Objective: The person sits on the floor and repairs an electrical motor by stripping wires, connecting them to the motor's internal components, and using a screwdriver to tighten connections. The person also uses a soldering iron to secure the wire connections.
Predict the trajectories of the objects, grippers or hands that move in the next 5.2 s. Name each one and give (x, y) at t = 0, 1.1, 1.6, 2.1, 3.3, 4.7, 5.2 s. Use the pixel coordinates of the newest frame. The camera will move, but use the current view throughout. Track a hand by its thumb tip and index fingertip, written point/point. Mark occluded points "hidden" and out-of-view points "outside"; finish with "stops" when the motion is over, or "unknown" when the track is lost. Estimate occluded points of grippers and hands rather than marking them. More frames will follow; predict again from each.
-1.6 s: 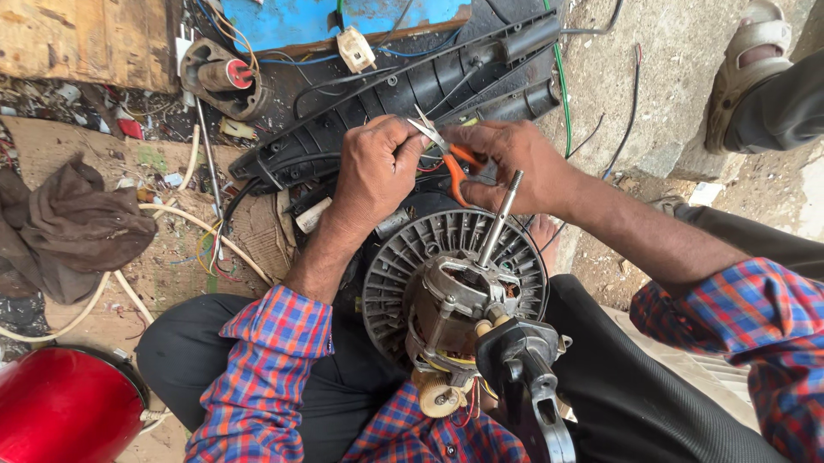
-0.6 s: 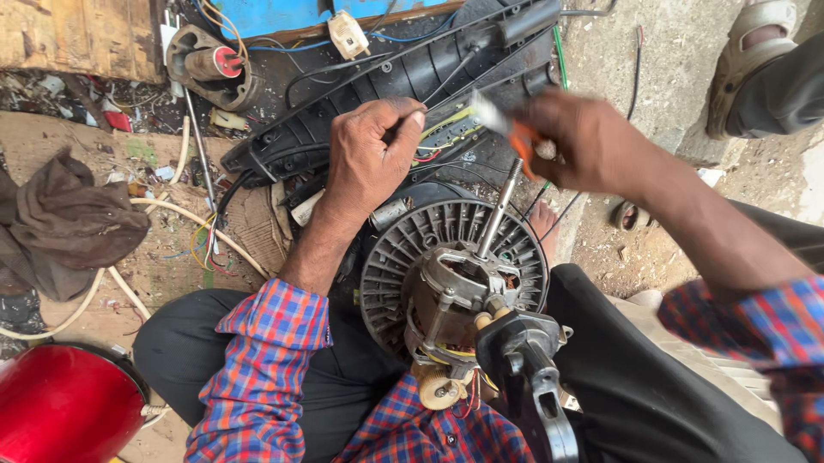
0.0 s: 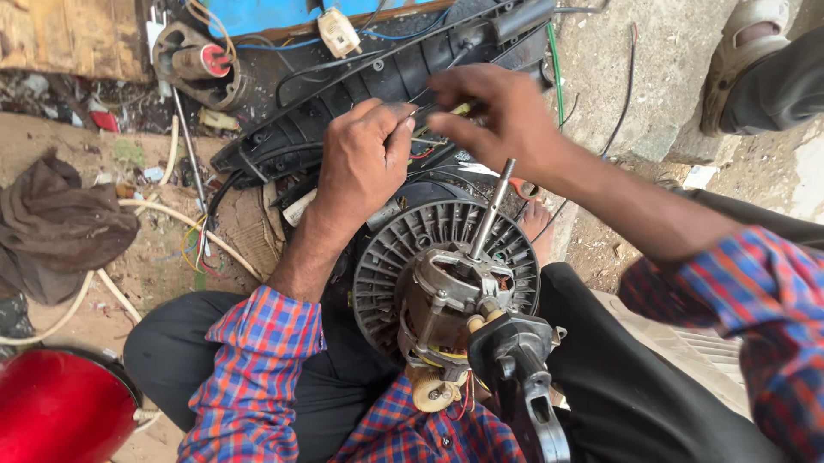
thin black wire: (431, 93) (417, 91) (406, 100) (408, 104) (443, 78) (446, 71) (431, 84)
short yellow wire: hidden (344, 123) (343, 120) (342, 118) (327, 125) (340, 118) (340, 118)
left hand: (407, 121)/(412, 110) (319, 81)/(304, 39) (356, 119)/(355, 99) (338, 123)/(331, 90) (317, 116)/(297, 76) (317, 116)/(301, 81) (244, 92)/(222, 66)
right hand: (438, 124)/(442, 88) (597, 10)/outside (429, 98)/(424, 82) (411, 101)/(423, 88) (452, 109)/(457, 109) (461, 134)/(462, 118) (435, 100)/(426, 72)

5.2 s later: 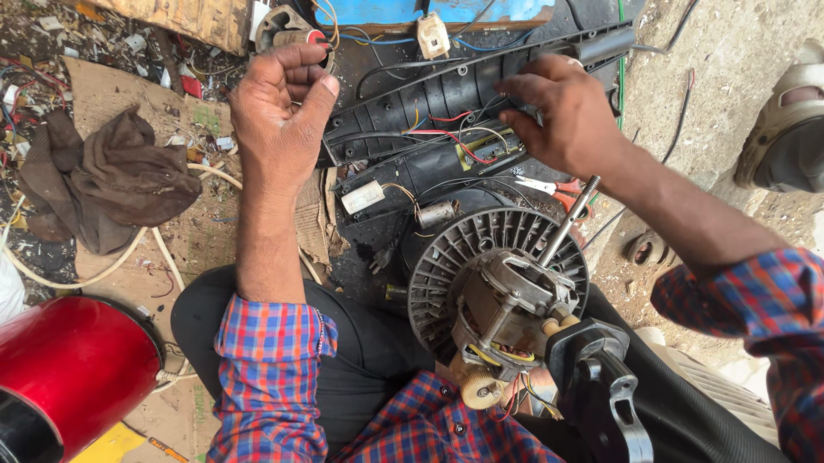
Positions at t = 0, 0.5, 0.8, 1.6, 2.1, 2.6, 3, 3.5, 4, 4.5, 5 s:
black lead with bare copper tip: (367, 135) (367, 135) (367, 135) (374, 163) (458, 118) (465, 130) (462, 139) (459, 132) stops
left hand: (330, 82)/(317, 54) (356, 96)/(351, 73) (287, 66)/(271, 36) (371, 177)/(369, 168) (461, 122)/(458, 124) (475, 128)/(473, 124) (477, 137)/(474, 133) (471, 133)/(469, 129) stops
right hand: (503, 116)/(501, 88) (505, 115)/(507, 107) (540, 109)/(545, 73) (522, 121)/(520, 89) (493, 146)/(496, 134) (492, 135)/(496, 123) (489, 132)/(491, 144) (502, 147)/(493, 129) (495, 141)/(498, 119) (495, 141)/(513, 118) (484, 141)/(499, 119)

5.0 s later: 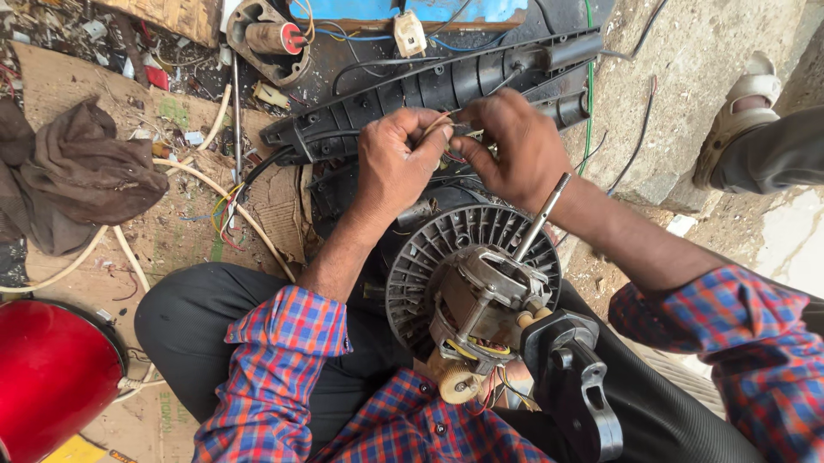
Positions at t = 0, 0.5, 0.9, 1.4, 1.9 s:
thin black wire: (489, 93) (464, 104) (450, 106) hidden hidden
black lead with bare copper tip: (433, 125) (407, 121) (413, 118) (423, 103) hidden
left hand: (446, 128)/(446, 124) (417, 125)/(413, 115) (423, 126)/(411, 111) (433, 109)/(418, 98) (433, 123)/(418, 110)
right hand: (460, 139)/(474, 118) (480, 111)/(495, 127) (455, 115)/(464, 80) (444, 98)/(431, 70) (440, 106)/(436, 92)

